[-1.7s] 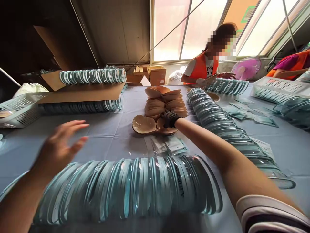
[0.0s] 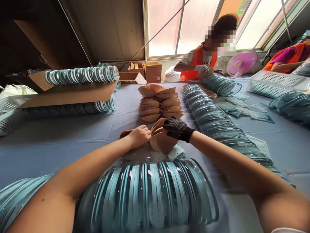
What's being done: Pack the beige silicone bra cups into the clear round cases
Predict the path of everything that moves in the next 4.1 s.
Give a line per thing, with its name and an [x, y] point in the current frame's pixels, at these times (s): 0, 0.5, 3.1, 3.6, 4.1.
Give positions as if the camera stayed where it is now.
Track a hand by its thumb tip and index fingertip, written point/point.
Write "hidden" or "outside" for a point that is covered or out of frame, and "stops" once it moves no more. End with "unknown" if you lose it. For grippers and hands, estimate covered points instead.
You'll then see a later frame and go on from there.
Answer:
stack of beige silicone bra cups: [151, 138] [151, 137] [145, 139] [150, 128] [152, 132]
left hand: [149, 142]/[148, 139] [157, 137]/[154, 133] [125, 144]/[128, 136] [134, 132]/[133, 125] [138, 131]/[139, 112]
right hand: [167, 131]/[164, 129] [166, 116]/[164, 110] [166, 147]/[157, 136] unknown

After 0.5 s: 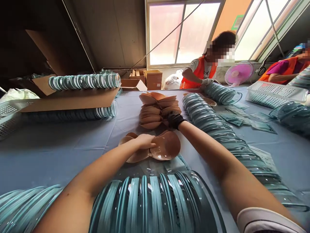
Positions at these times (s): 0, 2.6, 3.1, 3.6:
stack of beige silicone bra cups: [151, 146] [145, 149] [150, 137] [153, 141]
left hand: [157, 146]/[154, 142] [124, 153]/[127, 144] [134, 141]/[133, 133] [138, 140]/[140, 119]
right hand: [166, 124]/[165, 118] [167, 157]/[157, 145] unknown

